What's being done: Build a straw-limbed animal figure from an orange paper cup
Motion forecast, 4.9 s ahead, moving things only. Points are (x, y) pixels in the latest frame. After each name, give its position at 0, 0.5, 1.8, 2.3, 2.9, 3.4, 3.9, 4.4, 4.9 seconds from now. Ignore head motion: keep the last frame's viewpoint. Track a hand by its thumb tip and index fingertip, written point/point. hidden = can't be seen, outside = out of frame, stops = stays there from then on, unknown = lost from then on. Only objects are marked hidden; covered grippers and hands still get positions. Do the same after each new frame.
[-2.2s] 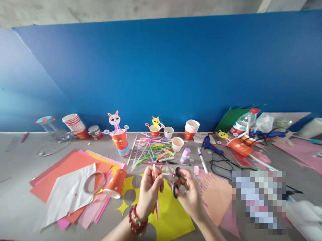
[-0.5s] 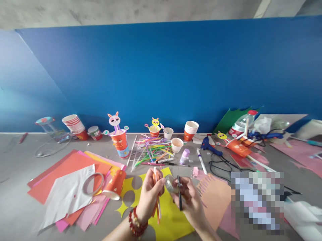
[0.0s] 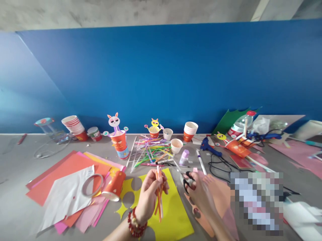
bundle of orange and white straws: (159, 192) (162, 191) (164, 193) (165, 194) (165, 197) (164, 199) (169, 198) (169, 196) (169, 190)
black-handled scissors: (184, 177) (182, 187) hidden (197, 190) (197, 190) (197, 190) (197, 190) hidden hidden
left hand: (161, 176)/(163, 177) (160, 175)/(162, 176) (163, 178)/(162, 177) (163, 178)/(162, 178) (165, 178)/(164, 180) (163, 176)/(163, 182) (167, 180)/(166, 181) (169, 185)/(168, 185) (169, 183)/(165, 183)
right hand: (187, 182)/(188, 176) (189, 194)/(187, 193) (175, 180)/(175, 181) (170, 181)/(167, 179) (167, 179)/(167, 182) (167, 180)/(168, 185) (169, 177)/(170, 181) (172, 174)/(172, 177) (169, 180)/(168, 183)

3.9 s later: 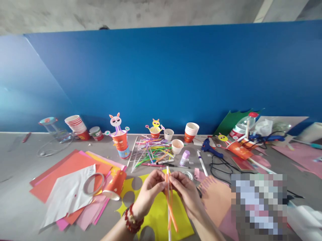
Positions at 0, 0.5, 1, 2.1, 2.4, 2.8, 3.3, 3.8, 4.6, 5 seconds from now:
bundle of orange and white straws: (169, 198) (169, 196) (169, 190) (171, 183) (171, 188) (170, 194) (167, 195) (166, 191) stops
left hand: (167, 180)/(166, 182) (169, 185)/(168, 186) (169, 183)/(166, 183) (167, 183)/(168, 185) (169, 185)/(168, 188) (170, 185)/(167, 187) (168, 186)/(165, 186) (167, 183)/(166, 187) (164, 180)/(164, 183) (165, 181)/(163, 183)
right hand: (170, 177)/(171, 181) (172, 174)/(172, 177) (169, 181)/(169, 183) (173, 183)/(170, 183) (175, 184)/(172, 188) (174, 185)/(172, 189) (174, 184)/(172, 190) (173, 186)/(174, 195) (178, 180)/(178, 187) (174, 179)/(175, 185)

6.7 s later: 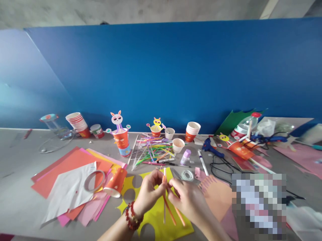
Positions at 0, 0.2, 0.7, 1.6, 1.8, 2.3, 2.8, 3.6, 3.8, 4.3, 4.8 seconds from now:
bundle of orange and white straws: (167, 195) (166, 195) (166, 193) (166, 193) (167, 188) (168, 183) (168, 192) (172, 182) (172, 183) (171, 187) (168, 192)
left hand: (168, 180)/(165, 183) (168, 182)/(165, 185) (169, 182)/(167, 186) (167, 180)/(166, 181) (165, 180)/(164, 184) (166, 185)/(167, 190) (165, 184)/(164, 191) (168, 188)/(167, 195) (169, 189)/(166, 196) (167, 190)/(167, 198) (168, 184)/(165, 194)

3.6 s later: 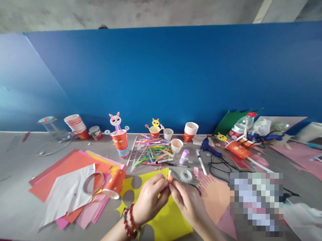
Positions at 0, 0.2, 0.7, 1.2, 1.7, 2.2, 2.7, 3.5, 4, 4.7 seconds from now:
bundle of orange and white straws: (170, 182) (171, 183) (169, 187) (167, 191) (166, 193) (170, 188) (172, 193) (157, 191) (164, 192) (177, 193)
left hand: (167, 188)/(166, 195) (167, 189)/(165, 196) (166, 190)/(165, 198) (167, 184)/(164, 194) (163, 181)/(160, 191) (134, 186)/(135, 203) unknown
right hand: (173, 186)/(169, 189) (173, 185)/(170, 191) (172, 188)/(169, 194) (172, 189)/(167, 196) (173, 186)/(167, 192) (178, 177)/(180, 192) (176, 177)/(177, 185) (184, 193)/(174, 186) (175, 189)/(172, 185) (177, 178)/(176, 182)

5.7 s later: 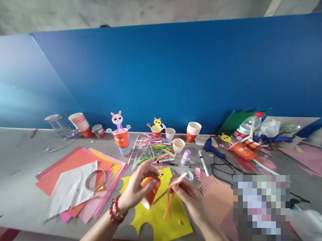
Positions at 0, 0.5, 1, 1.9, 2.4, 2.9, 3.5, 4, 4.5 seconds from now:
bundle of orange and white straws: (170, 193) (178, 186) (180, 187) (173, 194) (170, 195) (168, 196) (167, 202) (165, 200) (165, 195)
orange paper cup: (150, 191) (165, 207) (167, 209) (156, 197) (156, 196) (159, 201) stops
left hand: (157, 180)/(158, 161) (145, 214)/(162, 186) (163, 218)/(176, 197) (155, 225)/(159, 177) (155, 214)/(158, 178) (156, 219)/(163, 184) (158, 219)/(164, 182) (158, 220)/(165, 183) (160, 220)/(167, 185)
right hand: (173, 185)/(171, 187) (180, 177)/(179, 181) (184, 178)/(182, 180) (176, 191)/(174, 193) (174, 190)/(170, 193) (171, 189)/(168, 192) (169, 197)/(165, 198) (171, 195)/(165, 196) (171, 191)/(166, 192)

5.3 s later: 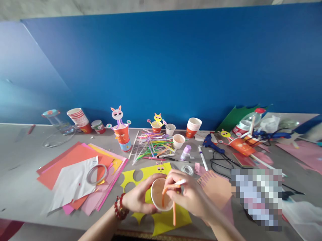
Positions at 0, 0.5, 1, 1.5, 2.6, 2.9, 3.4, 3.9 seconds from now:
bundle of orange and white straws: (172, 190) (175, 188) (174, 183) (174, 178) (172, 188) (173, 187) (172, 189) (166, 184)
orange paper cup: (162, 195) (160, 194) (159, 192) (159, 188) stops
left hand: (159, 216)/(164, 177) (158, 222)/(163, 177) (161, 218)/(160, 174) (156, 198)/(160, 168) (159, 205)/(159, 173) (158, 204)/(159, 172) (159, 204)/(158, 171) (157, 209)/(158, 171)
right hand: (172, 190)/(169, 191) (173, 189)/(164, 194) (169, 182)/(165, 182) (169, 177)/(169, 177) (169, 184)/(166, 187) (168, 183)/(166, 186) (167, 184)/(165, 187) (161, 183)/(159, 187)

